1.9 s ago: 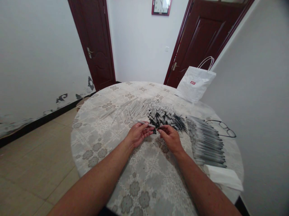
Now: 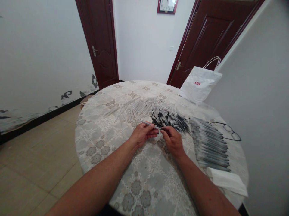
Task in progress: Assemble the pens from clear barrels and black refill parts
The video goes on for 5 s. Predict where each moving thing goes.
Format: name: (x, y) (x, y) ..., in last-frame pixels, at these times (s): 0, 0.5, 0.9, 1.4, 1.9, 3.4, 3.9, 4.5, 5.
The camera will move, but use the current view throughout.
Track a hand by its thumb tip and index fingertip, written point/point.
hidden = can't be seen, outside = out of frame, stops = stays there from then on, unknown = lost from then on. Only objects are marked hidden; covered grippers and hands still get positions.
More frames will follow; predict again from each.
clear pen barrel: (152, 125) (152, 126) (152, 124) (154, 126) (153, 127) (154, 126) (163, 122) (168, 120) (169, 120)
left hand: (155, 125)/(153, 126) (155, 125)/(154, 128) (155, 125)/(154, 125) (155, 126)/(154, 126) (156, 128)/(155, 127) (156, 127)/(156, 128) (141, 117)/(141, 118) (150, 130)/(151, 128) (157, 119)/(158, 116)
right hand: (162, 131)/(161, 130) (164, 131)/(162, 133) (164, 132)/(164, 128) (165, 131)/(163, 133) (164, 132)/(163, 138) (163, 132)/(161, 131) (171, 128)/(168, 126) (175, 127)/(173, 124) (175, 127)/(173, 125)

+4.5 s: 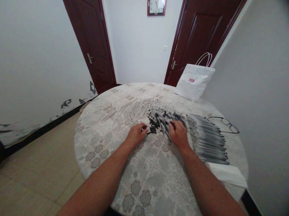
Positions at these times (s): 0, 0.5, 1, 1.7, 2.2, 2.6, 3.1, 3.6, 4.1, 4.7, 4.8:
clear pen barrel: (163, 119) (165, 119) (165, 118) (159, 120) (152, 124) (152, 125) (151, 124) (150, 126) (151, 127) (160, 130) (169, 131)
clear pen cap: hidden hidden hidden (143, 117) (138, 119) (138, 119) (138, 119) (141, 121) (144, 121) (153, 128) (163, 129)
left hand: (147, 130)/(148, 129) (154, 119)/(155, 117) (157, 121)/(155, 117) (149, 118)/(147, 115) (139, 118)/(138, 119) (139, 118)/(138, 118) (141, 119)/(140, 119) (141, 118)/(140, 119) (144, 120)/(143, 120) (154, 126)/(153, 127) (154, 126)/(153, 128)
right hand: (171, 125)/(169, 123) (171, 125)/(169, 124) (172, 125)/(170, 124) (167, 127)/(165, 126) (162, 131)/(160, 129) (162, 131)/(160, 129) (161, 131)/(159, 129) (158, 133)/(157, 132) (158, 133)/(159, 137) (166, 134)/(166, 134) (175, 133)/(173, 133)

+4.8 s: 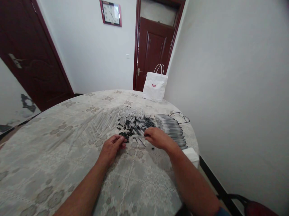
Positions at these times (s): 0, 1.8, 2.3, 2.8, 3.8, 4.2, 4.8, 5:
right hand: (146, 138)/(145, 138) (125, 130)/(123, 127) (112, 128)/(110, 124) (111, 133)/(109, 129) (124, 144)/(116, 140) (126, 140)/(124, 134) (123, 143)/(122, 134) (123, 141)/(121, 138)

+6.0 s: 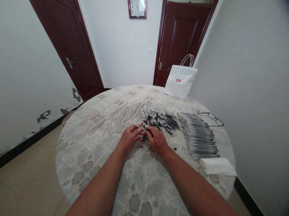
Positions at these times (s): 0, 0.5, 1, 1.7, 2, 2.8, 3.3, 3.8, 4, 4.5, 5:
clear pen barrel: (143, 129) (137, 128) (138, 128) (142, 129) (142, 128) (145, 131) (134, 126) (137, 127) (138, 128) (140, 129) (140, 129)
left hand: (141, 129)/(142, 127) (139, 126)/(138, 127) (140, 127)/(140, 128) (142, 128)/(143, 129) (141, 128)/(141, 129) (146, 132)/(147, 131) (134, 125)/(135, 127) (139, 126)/(138, 128) (141, 128)/(140, 128) (142, 129)/(142, 128) (144, 130)/(143, 129)
right hand: (147, 133)/(145, 130) (162, 128)/(163, 129) (162, 131)/(163, 132) (157, 129)/(156, 129) (157, 129)/(156, 128) (161, 127)/(156, 123) (154, 135)/(152, 134) (151, 136)/(150, 135) (154, 131)/(152, 129) (151, 133)/(152, 130) (151, 133)/(152, 131)

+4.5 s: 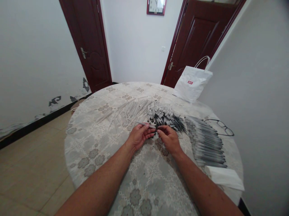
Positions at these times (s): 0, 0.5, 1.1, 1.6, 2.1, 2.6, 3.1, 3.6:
right hand: (158, 131)/(158, 128) (158, 131)/(158, 129) (162, 129)/(159, 137) (160, 131)/(159, 137) (160, 132)/(159, 135) (159, 132)/(159, 133) (159, 132)/(158, 135) (160, 130)/(157, 136)

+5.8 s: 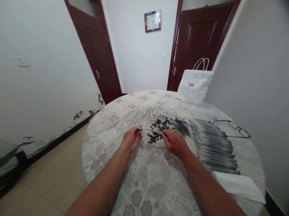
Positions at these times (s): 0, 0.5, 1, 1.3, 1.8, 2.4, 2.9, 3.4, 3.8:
clear pen barrel: (154, 131) (151, 132) (152, 132) (151, 132) (150, 132) (153, 134) (154, 135) (195, 127) (207, 130)
clear pen cap: (140, 128) (139, 129) (139, 129) (140, 130) (141, 130) (145, 130) (149, 131) hidden hidden
left hand: (140, 128)/(141, 128) (138, 128)/(140, 127) (139, 129)/(141, 128) (139, 128)/(142, 128) (141, 128)/(142, 129) (143, 128)/(144, 128) (148, 130)/(149, 129) (148, 131)/(148, 133) (145, 131)/(146, 132)
right hand: (164, 136)/(162, 134) (161, 138)/(159, 135) (161, 137)/(160, 134) (161, 138)/(159, 135) (160, 138)/(158, 135) (160, 135)/(160, 139) (159, 138)/(158, 139) (200, 131)/(198, 131) (216, 134)/(213, 132)

